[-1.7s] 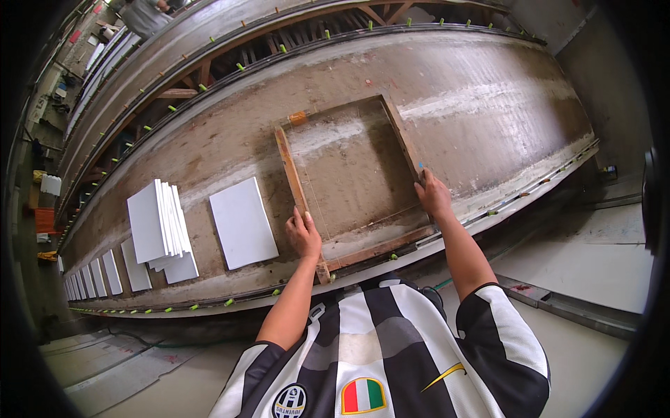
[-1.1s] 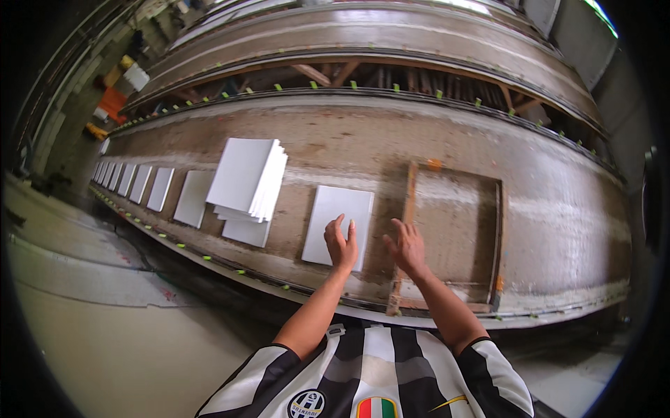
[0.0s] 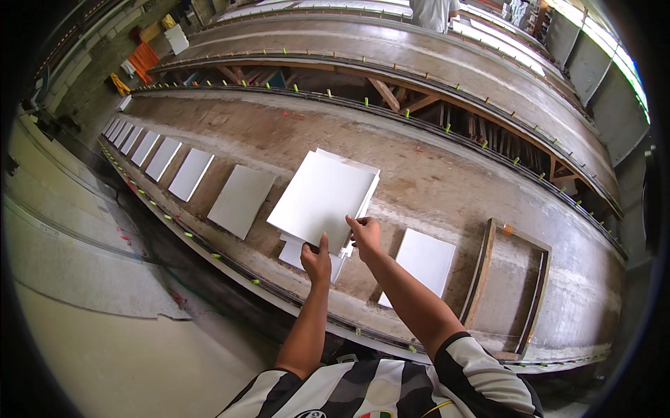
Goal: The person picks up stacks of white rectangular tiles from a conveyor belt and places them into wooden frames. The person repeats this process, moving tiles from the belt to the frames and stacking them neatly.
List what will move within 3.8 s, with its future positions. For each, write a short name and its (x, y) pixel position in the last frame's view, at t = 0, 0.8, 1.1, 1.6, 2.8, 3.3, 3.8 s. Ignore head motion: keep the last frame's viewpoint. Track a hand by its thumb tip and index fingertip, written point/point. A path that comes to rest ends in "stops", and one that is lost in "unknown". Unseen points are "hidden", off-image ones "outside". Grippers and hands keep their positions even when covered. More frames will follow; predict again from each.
white rectangular tile: (320, 200) (503, 267) (532, 275) (496, 292) stops
left hand: (326, 235)/(317, 239) (479, 256)/(472, 252) (506, 251)/(495, 237) (465, 296)/(451, 278) (463, 300)/(454, 277) (468, 295)/(456, 279) (489, 303)/(488, 283)
right hand: (349, 217)/(355, 221) (513, 260)/(535, 229) (544, 269)/(551, 260) (511, 289)/(519, 281) (508, 293)/(517, 284) (505, 294)/(514, 287) (503, 297)/(513, 290)

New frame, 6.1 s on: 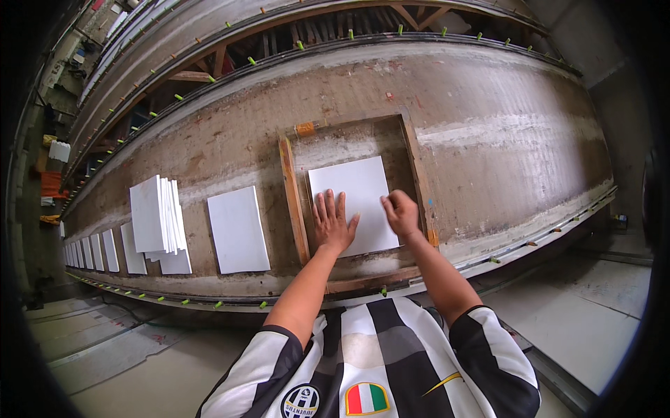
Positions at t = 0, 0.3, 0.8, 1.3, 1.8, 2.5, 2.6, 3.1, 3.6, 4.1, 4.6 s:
rectangular wooden frame: (356, 199) (358, 203) (356, 207) (373, 182) (440, 169) (461, 180) (461, 180) (462, 185) (462, 184) (467, 177) (467, 177)
left hand: (357, 217)/(341, 193) (324, 216)/(302, 203) (303, 225)/(291, 226) (307, 207)/(306, 212) (385, 190)/(376, 191) (416, 201)/(399, 198) (416, 202)/(398, 199) (416, 207)/(396, 206) (415, 209)/(397, 206) (414, 205)/(396, 200) (323, 195)/(312, 190)
right hand: (384, 199)/(391, 201) (422, 211)/(436, 199) (421, 219)/(431, 206) (447, 197)/(457, 187) (493, 184)/(501, 173) (506, 194)/(513, 182) (505, 194)/(512, 181) (505, 196)/(512, 183) (504, 197)/(511, 185) (499, 192)/(513, 176) (349, 212)/(356, 183)

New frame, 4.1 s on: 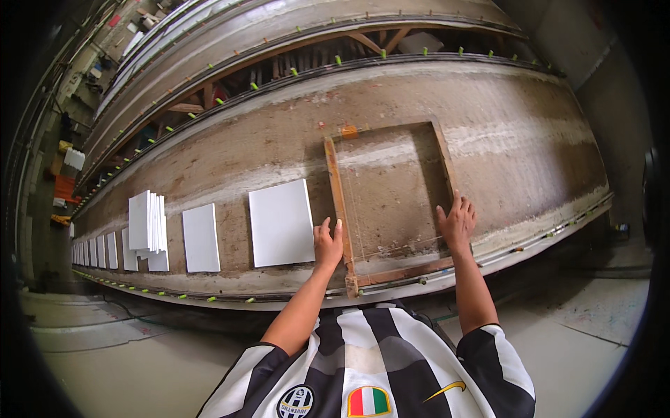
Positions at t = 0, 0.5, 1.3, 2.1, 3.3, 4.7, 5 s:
white rectangular tile: (138, 220) (138, 220) (139, 225) (191, 221) (396, 195) (389, 206) (389, 207)
left hand: (340, 223)/(329, 219) (252, 212)/(249, 208) (164, 257)/(170, 257) (173, 215)/(151, 203) (359, 217)/(335, 200) stops
right hand: (440, 210)/(456, 192) (273, 226)/(278, 202) (161, 240)/(170, 236) (208, 171)/(218, 170) (415, 187)/(431, 166) (408, 198)/(423, 177) (408, 201)/(424, 182)

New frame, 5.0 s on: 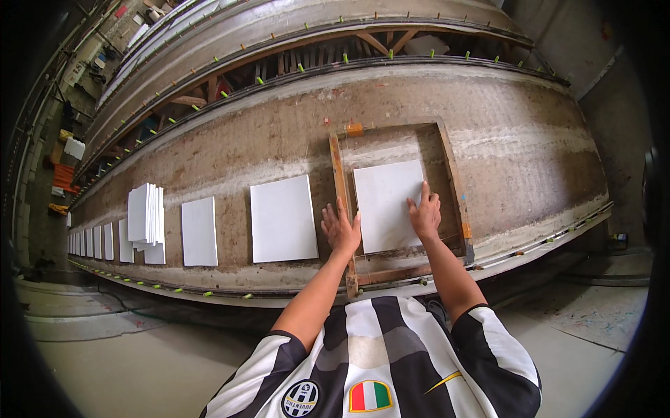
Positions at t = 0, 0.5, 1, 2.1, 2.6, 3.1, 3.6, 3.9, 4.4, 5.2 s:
rectangular wooden frame: (399, 203) (399, 203) (399, 203) (398, 201) (399, 204) (420, 170) (473, 172) (480, 182) (482, 186) (484, 188)
left hand: (358, 217)/(336, 198) (390, 235)/(377, 202) (388, 240)/(375, 205) (352, 218)/(336, 215) (348, 211)/(335, 209) (362, 182)/(357, 182) (433, 187)/(417, 180) (447, 206)/(427, 189) (448, 215)/(430, 196) (455, 219)/(434, 199)
right hand: (410, 201)/(427, 183) (402, 194)/(417, 172) (397, 197)/(414, 175) (455, 220)/(467, 205) (461, 217)/(472, 204) (488, 188)/(499, 175) (520, 191)/(527, 181) (522, 198)/(529, 189) (524, 202)/(530, 192) (525, 203)/(532, 192)

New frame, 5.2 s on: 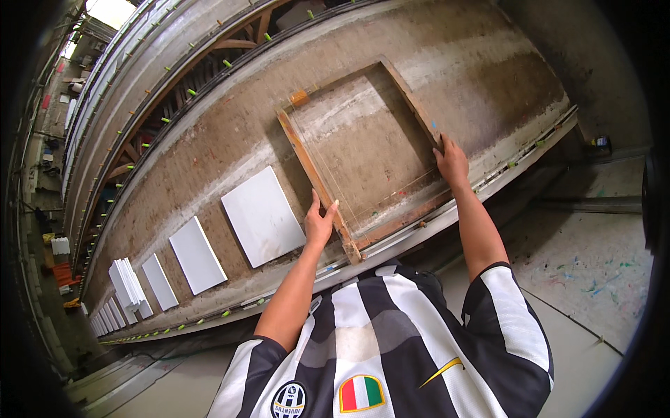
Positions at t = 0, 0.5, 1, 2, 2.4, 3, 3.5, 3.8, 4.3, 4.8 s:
stack of white tiles: (127, 283) (127, 283) (127, 283) (127, 283) (127, 283) (132, 278) (133, 276) (132, 266) (156, 277) (159, 275)
left hand: (338, 203)/(312, 189) (316, 205)/(302, 196) (236, 231)/(239, 226) (153, 281)/(156, 278) (135, 301)/(137, 304) (132, 297)/(139, 301) (134, 296)/(142, 299) (134, 288)/(141, 289) (159, 302)/(165, 299) (157, 292)/(164, 287)
right hand: (436, 150)/(443, 132) (382, 164)/(387, 141) (245, 239)/(238, 218) (153, 291)/(152, 270) (140, 295)/(148, 279) (139, 291)/(150, 274) (143, 282)/(150, 269) (141, 273)/(147, 260) (172, 285)/(178, 263) (174, 286)/(180, 261)

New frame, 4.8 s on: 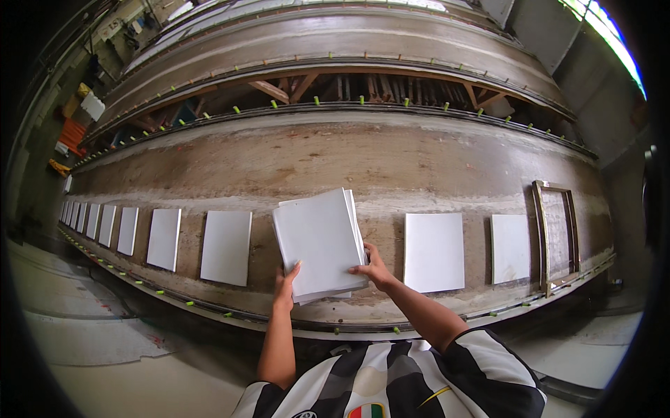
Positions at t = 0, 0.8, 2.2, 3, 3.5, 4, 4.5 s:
stack of white tiles: (318, 243) (427, 238) (449, 242) stops
white rectangular tile: hidden hidden (452, 230) (535, 220) (558, 231) (568, 235) (545, 234)
left hand: (300, 263)/(292, 260) (415, 256)/(398, 254) (444, 251)/(430, 245) (485, 247)/(475, 247) (551, 234)/(547, 223) (558, 230)/(553, 233) (536, 246)/(527, 233)
right hand: (352, 270)/(363, 244) (452, 262)/(452, 240) (467, 253)/(474, 235) (549, 235)/(550, 231) (576, 227)/(574, 229) (578, 228)/(587, 217) (553, 232)/(553, 225)

